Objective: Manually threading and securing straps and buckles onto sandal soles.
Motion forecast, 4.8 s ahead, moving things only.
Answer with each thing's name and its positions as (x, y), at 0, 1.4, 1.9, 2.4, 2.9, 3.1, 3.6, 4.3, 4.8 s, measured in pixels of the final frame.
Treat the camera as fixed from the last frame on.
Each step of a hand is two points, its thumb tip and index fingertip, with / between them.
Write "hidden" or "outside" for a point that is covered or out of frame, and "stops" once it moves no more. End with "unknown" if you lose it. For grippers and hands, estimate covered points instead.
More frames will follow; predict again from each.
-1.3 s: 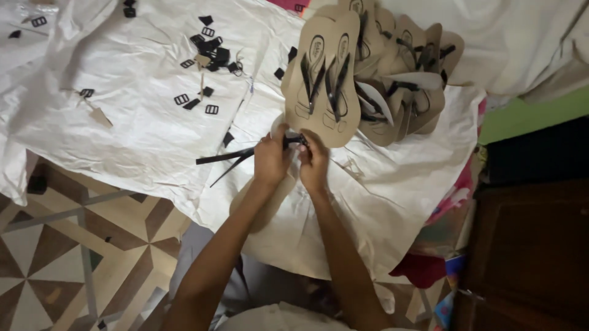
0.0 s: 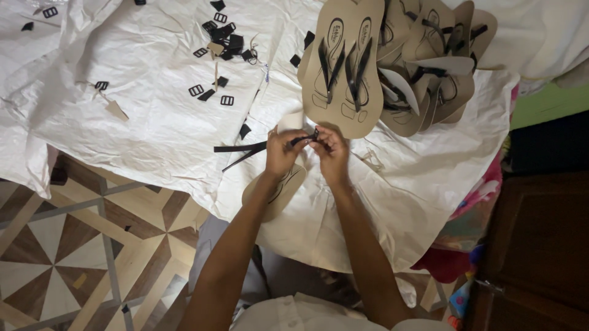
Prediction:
left hand: (310, 141)/(309, 137) (308, 144)/(309, 128) (305, 145)/(303, 129) (307, 143)/(302, 130) (308, 141)/(303, 129) (309, 143)/(303, 130) (310, 144)/(309, 124) (315, 147)/(309, 127) (313, 145)/(309, 129)
right hand: (309, 140)/(317, 124) (318, 135)/(318, 133) (325, 135)/(325, 128) (323, 134)/(323, 128) (309, 143)/(318, 126) (307, 143)/(312, 128) stops

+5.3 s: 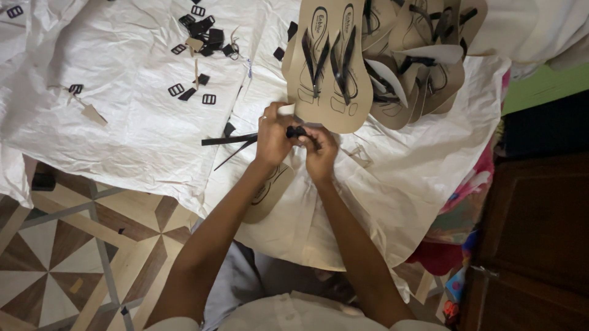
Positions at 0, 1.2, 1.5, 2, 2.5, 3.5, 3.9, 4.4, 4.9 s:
tan sandal with black V-strap: (274, 171) (261, 157) (257, 155) (253, 157) (255, 158) (269, 112) (263, 109) (260, 114) (265, 112)
left hand: (303, 145)/(299, 127) (309, 150)/(314, 131) (306, 154)/(318, 130) (297, 148)/(288, 131) (308, 156)/(297, 124) (287, 158)/(299, 151) (283, 156)/(293, 148) (293, 165)/(292, 138) (287, 136)/(282, 133)
right hand: (296, 137)/(301, 131) (311, 140)/(315, 136) (306, 140)/(316, 130) (306, 144)/(313, 140) (307, 149)/(309, 142) (289, 128)/(293, 129) (289, 114)/(287, 119) (291, 129)/(290, 126) (279, 139)/(286, 139)

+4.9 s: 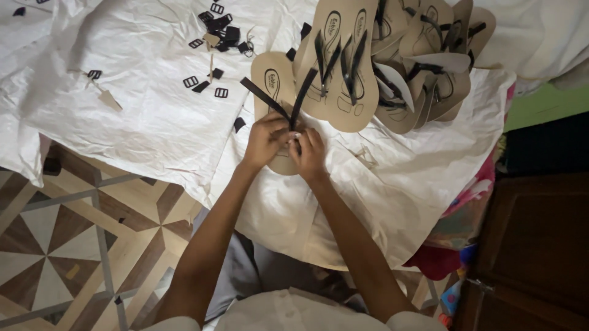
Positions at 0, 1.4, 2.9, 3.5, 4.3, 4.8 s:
tan sandal with black V-strap: (278, 110) (277, 111) (274, 125) (283, 125) (286, 136) (288, 130)
left hand: (298, 135)/(293, 132) (291, 127)/(286, 127) (273, 108)/(260, 99) (283, 118)/(282, 101) (300, 122)/(292, 110) (281, 101)/(283, 104)
right hand: (290, 138)/(295, 138) (281, 150)/(287, 149) (319, 129)/(318, 118) (320, 136)/(317, 119) (313, 132)/(308, 123) (331, 134)/(321, 136)

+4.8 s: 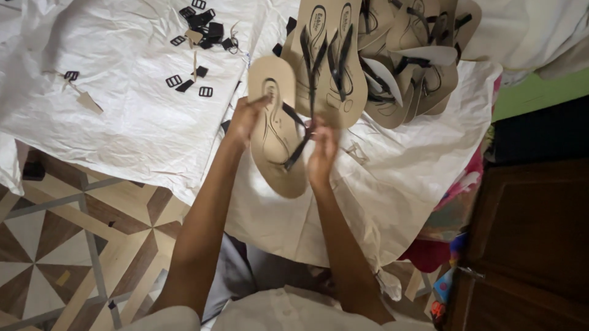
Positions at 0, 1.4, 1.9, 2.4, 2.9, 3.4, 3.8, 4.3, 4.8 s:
tan sandal with black V-strap: (278, 127) (285, 134) (284, 135) (286, 138) (274, 129) (362, 55) (398, 39) (395, 50) (395, 50)
left hand: (270, 97)/(272, 100) (260, 105)/(268, 110) (259, 107)/(271, 115) (284, 125)/(284, 121) (258, 109)/(260, 112) (344, 17)/(348, 15) (379, 2)/outside outside outside
right hand: (322, 130)/(313, 132) (261, 137)/(272, 145) (282, 141)/(290, 124) (282, 142)/(295, 126) (318, 124)/(308, 128) (316, 131)/(308, 132) (317, 128)/(310, 131) (316, 130)/(308, 133) (325, 139)/(318, 137)

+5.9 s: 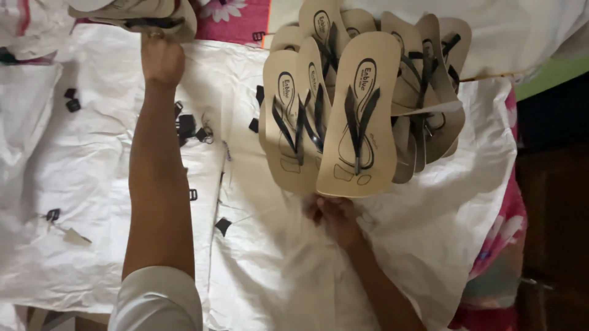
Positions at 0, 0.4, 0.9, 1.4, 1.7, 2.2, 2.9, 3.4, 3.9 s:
second tan sandal with black V-strap: (147, 26) (147, 18) (183, 54) (245, 176) (244, 197) (254, 203) (270, 219) (289, 224) (271, 220)
left hand: (174, 46)/(171, 46) (207, 42)/(190, 21) (226, 86)/(233, 68) (305, 219)/(303, 218) (310, 250)/(311, 251) (300, 252)/(301, 252) (267, 223)/(266, 210) (300, 255)/(293, 228) (279, 245)/(288, 215)
right hand: (321, 202)/(314, 204) (322, 200)/(316, 199) (324, 196)/(317, 197) (303, 215)/(304, 197) (297, 226)/(300, 210) (297, 236)/(304, 225) (315, 245)/(309, 236) (333, 204)/(319, 201) (318, 209)/(321, 188)

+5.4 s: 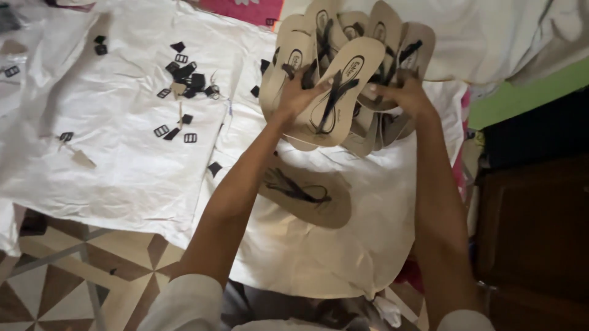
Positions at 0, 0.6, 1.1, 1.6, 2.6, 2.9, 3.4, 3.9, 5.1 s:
tan sandal with black V-strap: (342, 92) (319, 105) (312, 105) (225, 65) (138, 40) stops
bunch of tan sandals: (302, 78) (308, 70) (318, 56) (240, 36) (95, 41) stops
small stack of tan sandals: hidden hidden hidden (377, 87) (374, 85) (372, 87) (328, 72) (355, 97) (355, 97)
overlapping tan sandals with black straps: (403, 64) (391, 61) (393, 64) (438, 90) (422, 89) (423, 89) (409, 93) (417, 95) (422, 87)
left hand: (328, 88)/(308, 68) (346, 78)/(338, 74) (329, 74)/(325, 63) (205, 29)/(213, 15) (392, 119)/(373, 74) (382, 106)/(364, 96) (316, 81)/(300, 91) (332, 86)/(326, 65) unknown
right hand: (373, 91)/(390, 78) (355, 110)/(364, 68) (356, 98)/(375, 67) (402, 130)/(422, 117) (371, 141)/(415, 125) (379, 141)/(421, 125) (384, 135)/(414, 121) stops

